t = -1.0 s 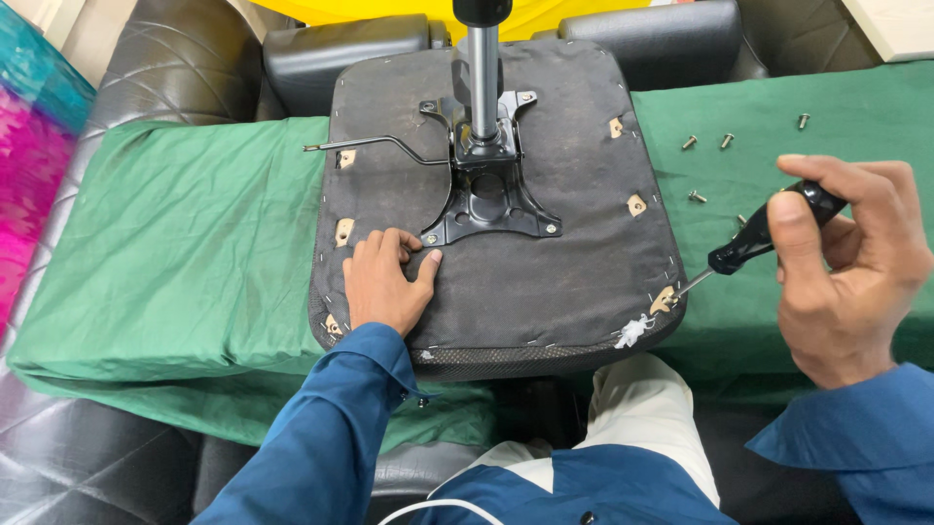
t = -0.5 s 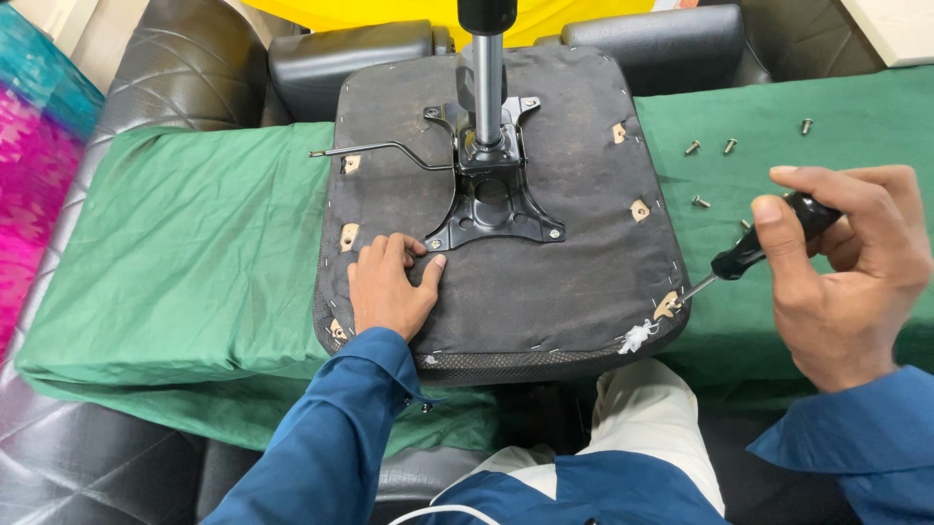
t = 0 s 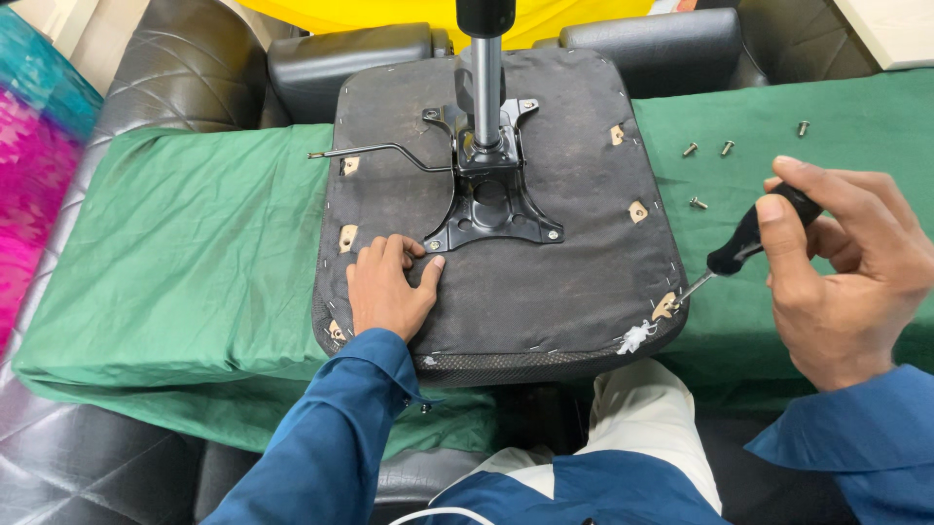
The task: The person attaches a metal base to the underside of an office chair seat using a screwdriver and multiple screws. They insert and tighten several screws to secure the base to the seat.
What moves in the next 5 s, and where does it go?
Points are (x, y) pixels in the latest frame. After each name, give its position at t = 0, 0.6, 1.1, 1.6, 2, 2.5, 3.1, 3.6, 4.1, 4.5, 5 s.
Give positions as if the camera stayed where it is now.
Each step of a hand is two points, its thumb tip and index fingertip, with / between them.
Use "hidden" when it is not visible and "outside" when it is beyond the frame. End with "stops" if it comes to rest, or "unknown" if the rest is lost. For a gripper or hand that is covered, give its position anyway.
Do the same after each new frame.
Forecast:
right hand: (769, 204)/(784, 166) (815, 213)/(789, 164) (801, 198)/(797, 169) (779, 205)/(791, 173) (800, 203)/(803, 159) (814, 215)/(800, 155) (813, 225)/(803, 164) (800, 216)/(789, 177) (783, 198)/(794, 177) (805, 212)/(802, 166) (805, 214)/(798, 162)

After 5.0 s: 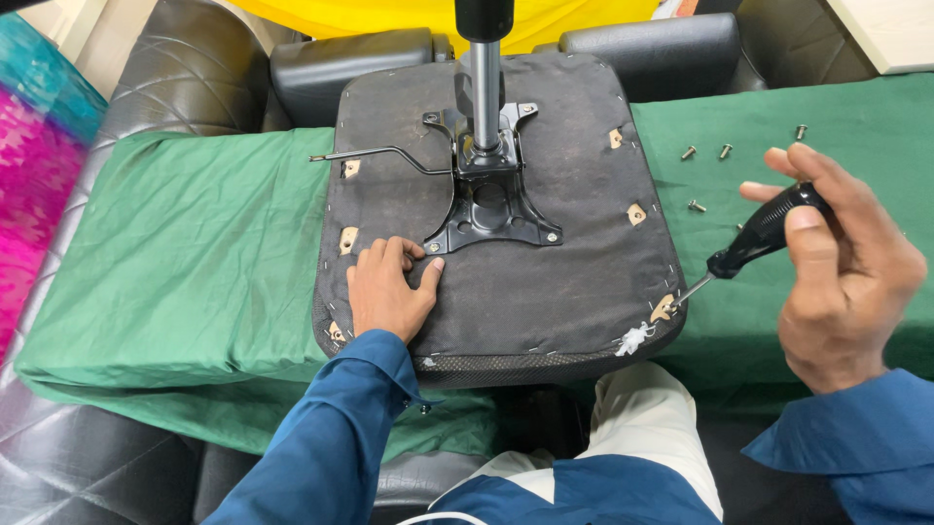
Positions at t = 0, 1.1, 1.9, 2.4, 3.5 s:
right hand: (801, 215)/(794, 164) (806, 216)/(795, 165) (772, 211)/(783, 183) (772, 210)/(787, 179) (769, 217)/(780, 186)

